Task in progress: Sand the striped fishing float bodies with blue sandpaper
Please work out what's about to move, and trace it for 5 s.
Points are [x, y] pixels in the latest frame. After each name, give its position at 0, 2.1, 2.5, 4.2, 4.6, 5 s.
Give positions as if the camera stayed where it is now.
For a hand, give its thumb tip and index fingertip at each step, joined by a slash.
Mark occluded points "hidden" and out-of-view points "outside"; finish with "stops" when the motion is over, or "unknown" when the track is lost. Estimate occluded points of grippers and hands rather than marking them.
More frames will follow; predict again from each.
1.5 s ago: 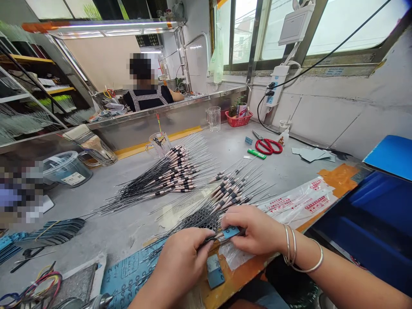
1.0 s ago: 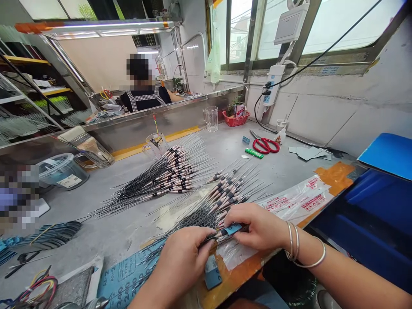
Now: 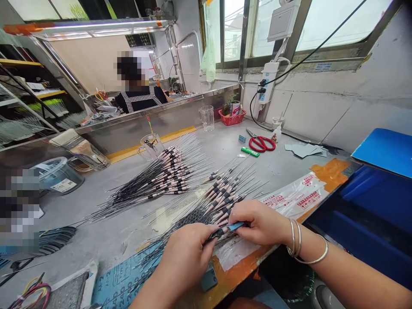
small folded blue sandpaper: [236, 226] [229, 210] [228, 210] [209, 235] [223, 227] [221, 230]
dark blue sandpaper strip: [210, 237] hidden hidden [157, 271] [182, 251] [195, 241]
right hand: [238, 227]/[235, 232] [232, 228]/[225, 226] [226, 228]/[225, 227] [210, 239]/[206, 236] [221, 233]/[216, 231] [221, 232]/[216, 233]

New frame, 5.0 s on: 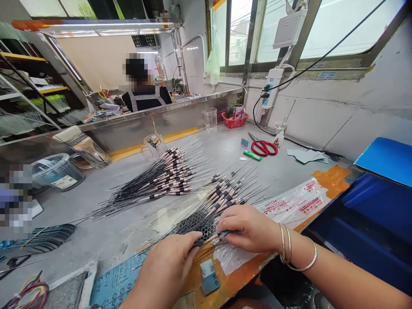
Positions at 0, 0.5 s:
small folded blue sandpaper: [223, 233] [240, 227]
dark blue sandpaper strip: [197, 243] [216, 235]
striped fishing float: [218, 235] [226, 230]
left hand: [192, 248]/[201, 237] [217, 239]/[227, 232]
right hand: [224, 235]/[219, 236] [239, 228]/[231, 229]

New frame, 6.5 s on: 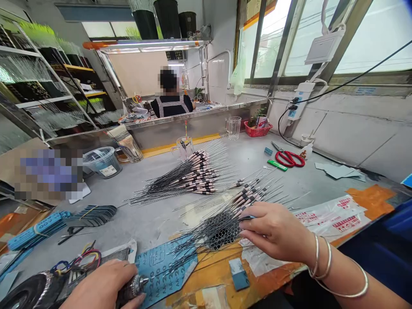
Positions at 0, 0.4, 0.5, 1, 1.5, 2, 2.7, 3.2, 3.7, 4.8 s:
small folded blue sandpaper: [245, 219] [244, 219] [244, 221] [240, 222] [239, 258] [274, 222] [272, 217] stops
dark blue sandpaper strip: hidden hidden hidden hidden [187, 221] [237, 222] [243, 225] stops
striped fishing float: [248, 225] [247, 226] [246, 227] [244, 233] hidden hidden hidden hidden hidden hidden
striped fishing float: hidden hidden hidden hidden [278, 239] [259, 235] stops
right hand: [244, 230]/[244, 232] [242, 230]/[242, 232] [241, 231]/[242, 234] [240, 237]/[238, 235] [244, 274]/[245, 276] [279, 239]/[278, 242] [274, 231]/[275, 236] stops

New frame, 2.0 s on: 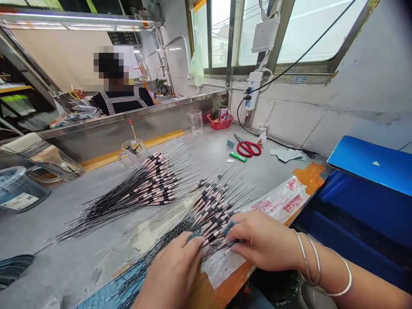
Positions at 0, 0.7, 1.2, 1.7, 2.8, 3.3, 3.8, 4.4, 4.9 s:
small folded blue sandpaper: [229, 227] [228, 222] stops
left hand: [197, 251]/[204, 245] [204, 254]/[211, 250] [203, 253]/[211, 246] [203, 255]/[212, 246] [206, 253]/[214, 244] stops
right hand: [233, 247]/[233, 249] [229, 238]/[231, 242] [229, 238]/[231, 244] [230, 237]/[229, 243] [229, 237]/[229, 242] [234, 235]/[231, 239] [230, 239]/[229, 243] stops

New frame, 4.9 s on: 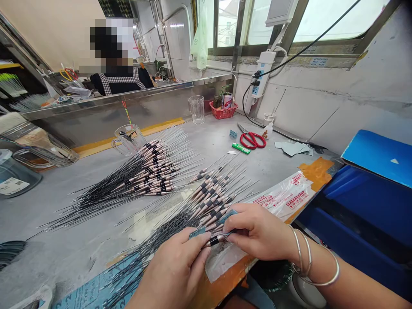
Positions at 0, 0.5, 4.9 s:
small folded blue sandpaper: [229, 215] [231, 214] outside
right hand: [231, 235]/[229, 240] [235, 232]/[231, 237] outside

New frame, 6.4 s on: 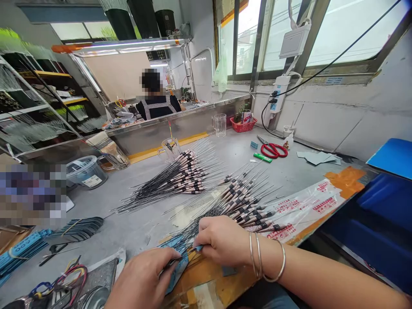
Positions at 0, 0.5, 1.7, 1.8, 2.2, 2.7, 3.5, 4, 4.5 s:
small folded blue sandpaper: [198, 247] [217, 236] [229, 233] [230, 233] [240, 228] [239, 230] [246, 228] [254, 225] [258, 224]
dark blue sandpaper strip: [173, 262] [181, 255] [202, 247] [202, 247] [209, 244] [213, 241] [220, 237] [226, 234] [230, 232]
striped fishing float: [261, 231] [250, 231] [235, 234] [235, 234] [235, 233] [235, 233] [238, 232] [243, 228] [244, 227]
left hand: [174, 262]/[180, 262] [181, 257]/[188, 257] [204, 247]/[211, 246] [205, 246]/[212, 246] [209, 244]/[217, 243] [213, 241]/[221, 239] [221, 237]/[229, 236] [228, 234]/[234, 235] [230, 235]/[238, 232]
right hand: [202, 248]/[200, 250] [220, 237]/[213, 239] [226, 238]/[227, 238] [228, 238]/[230, 238] [239, 232]/[233, 233] [238, 232]/[231, 232] [246, 232]/[238, 230] [254, 226]/[246, 226] [259, 224]/[253, 228]

